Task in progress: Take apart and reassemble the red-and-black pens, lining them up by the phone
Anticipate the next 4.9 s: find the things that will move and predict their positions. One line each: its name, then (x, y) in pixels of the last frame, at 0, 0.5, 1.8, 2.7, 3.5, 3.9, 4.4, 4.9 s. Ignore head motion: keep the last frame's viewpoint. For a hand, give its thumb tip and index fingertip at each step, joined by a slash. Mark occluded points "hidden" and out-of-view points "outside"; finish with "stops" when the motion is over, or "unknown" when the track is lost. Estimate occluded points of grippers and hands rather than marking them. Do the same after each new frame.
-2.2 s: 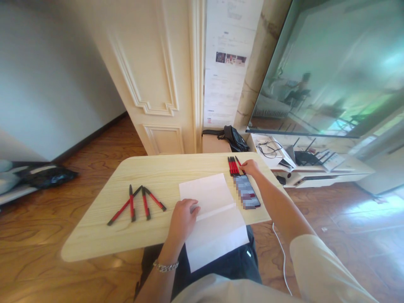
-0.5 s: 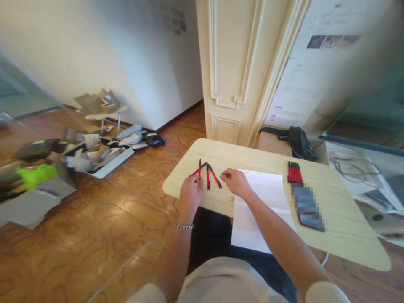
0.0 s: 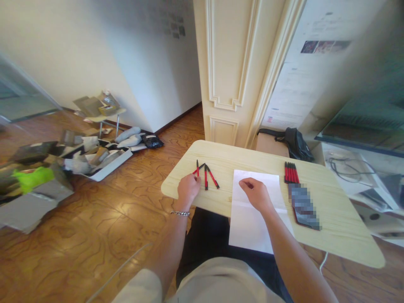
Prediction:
red-and-black pen: (198, 172) (200, 170) (254, 194) (258, 195) (259, 198) (258, 206) stops
left hand: (200, 177)/(197, 183) (202, 175)/(201, 181) (248, 199)/(247, 203) (259, 192)/(262, 197) (263, 196)/(259, 202) (263, 199)/(262, 202) stops
right hand: (242, 183)/(240, 185) (258, 190)/(255, 191) (265, 192)/(263, 193) (264, 182)/(259, 186) stops

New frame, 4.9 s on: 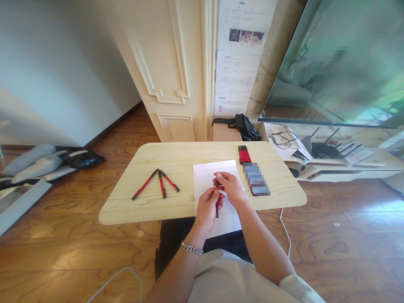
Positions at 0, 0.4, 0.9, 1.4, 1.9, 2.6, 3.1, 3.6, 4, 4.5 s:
red-and-black pen: (218, 199) (217, 196) (217, 198) (213, 206) (209, 206) (212, 208) (214, 208) (214, 209) (214, 204) (216, 203)
black pen tip section: hidden hidden hidden (218, 169) (211, 182) stops
thin pen ink refill: hidden hidden hidden (213, 185) (206, 186) (211, 189) (214, 187) (219, 179) stops
left hand: (220, 190)/(223, 191) (220, 190)/(222, 187) (219, 191)/(221, 187) (216, 195)/(217, 192) (211, 193)/(212, 190) (215, 196)/(216, 193) (217, 194)/(220, 191) (216, 195)/(218, 191) (217, 191)/(215, 187) (217, 190)/(215, 191)
right hand: (219, 175)/(216, 177) (218, 176)/(216, 177) (219, 177)/(215, 177) (217, 165)/(216, 167) (210, 175)/(213, 179) (217, 179)/(220, 182) (216, 186)/(216, 189) (219, 178)/(221, 181) (219, 180)/(216, 185) (219, 187)/(214, 194)

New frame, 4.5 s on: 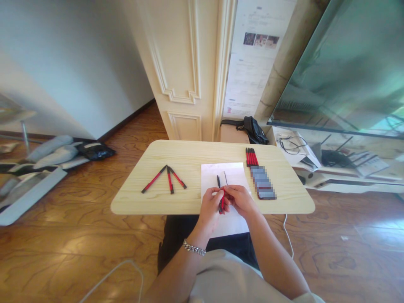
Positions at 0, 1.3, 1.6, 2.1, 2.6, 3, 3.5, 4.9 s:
red-and-black pen: (223, 203) (226, 197) (230, 188) (234, 180) (234, 182) (234, 182) (234, 177) (220, 186)
left hand: (225, 190)/(222, 191) (223, 188)/(224, 187) (225, 188)/(225, 185) (218, 189)/(218, 189) (210, 190)/(210, 188) (211, 191)/(212, 190) (212, 190)/(212, 190) (223, 189)/(224, 187)
right hand: (227, 187)/(221, 194) (228, 195)/(227, 194) (232, 188)/(230, 186) (232, 181)/(235, 182) (244, 181)/(242, 184) (238, 179)/(237, 181) (233, 171)/(232, 175) (234, 179)/(233, 179)

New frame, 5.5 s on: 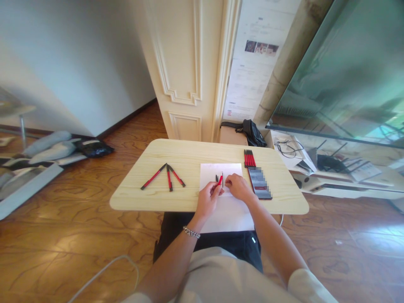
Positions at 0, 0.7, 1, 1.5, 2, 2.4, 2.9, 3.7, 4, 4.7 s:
thin pen ink refill: (223, 180) (223, 180) (229, 177) (230, 176) (232, 175) (232, 177) (224, 179) (230, 168) (229, 167) (222, 173)
right hand: (228, 184)/(227, 184) (236, 178)/(232, 175) (228, 175)/(225, 174) (225, 179)/(223, 178) (228, 177)/(224, 175) (227, 180)/(224, 181) (225, 175)/(227, 178) (234, 161)/(232, 161) (232, 160)/(231, 159) (222, 174)/(220, 175)

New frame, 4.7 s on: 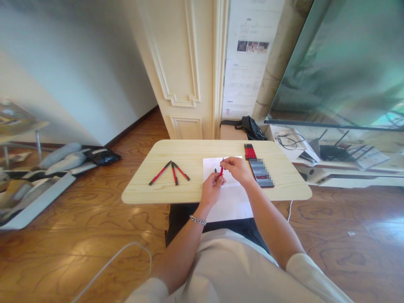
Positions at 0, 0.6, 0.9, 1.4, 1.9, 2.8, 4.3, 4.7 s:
black pen tip section: (215, 170) (215, 170) (215, 170) (215, 170) (215, 170) (215, 170) (222, 163) (227, 150)
thin pen ink refill: (223, 163) (214, 161) (214, 162) (215, 162) (221, 162) (224, 162) (218, 162) (223, 161)
right hand: (222, 164)/(221, 165) (219, 170)/(218, 170) (219, 169)/(217, 170) (218, 173)/(220, 171) (223, 160)/(221, 160) (228, 152)/(226, 151) (221, 158)/(222, 162) (229, 146)/(228, 148)

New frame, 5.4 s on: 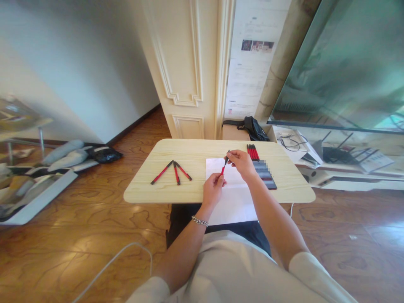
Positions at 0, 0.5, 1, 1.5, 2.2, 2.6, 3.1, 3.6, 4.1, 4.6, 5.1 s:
red-and-black pen: (222, 174) (226, 176) (225, 173) (225, 175) (226, 179) (227, 180) (227, 181) (226, 182) (226, 182) (226, 179) (229, 176)
left hand: (223, 176)/(224, 175) (226, 176)/(230, 178) (229, 177)/(225, 178) (229, 178)/(226, 179) (231, 181)/(228, 181) (232, 182)/(229, 182) (231, 182)/(229, 183) (231, 183)/(228, 184) (231, 183)/(229, 184) (230, 179)/(230, 181) (227, 175)/(230, 178)
right hand: (228, 154)/(227, 156) (229, 157)/(228, 159) (227, 160)/(227, 165) (223, 163)/(228, 165) (225, 164)/(227, 167) (226, 165)/(226, 166) (227, 166)/(227, 168) (228, 165)/(227, 169) (228, 164)/(226, 168) (233, 164)/(228, 162) (231, 179)/(225, 174)

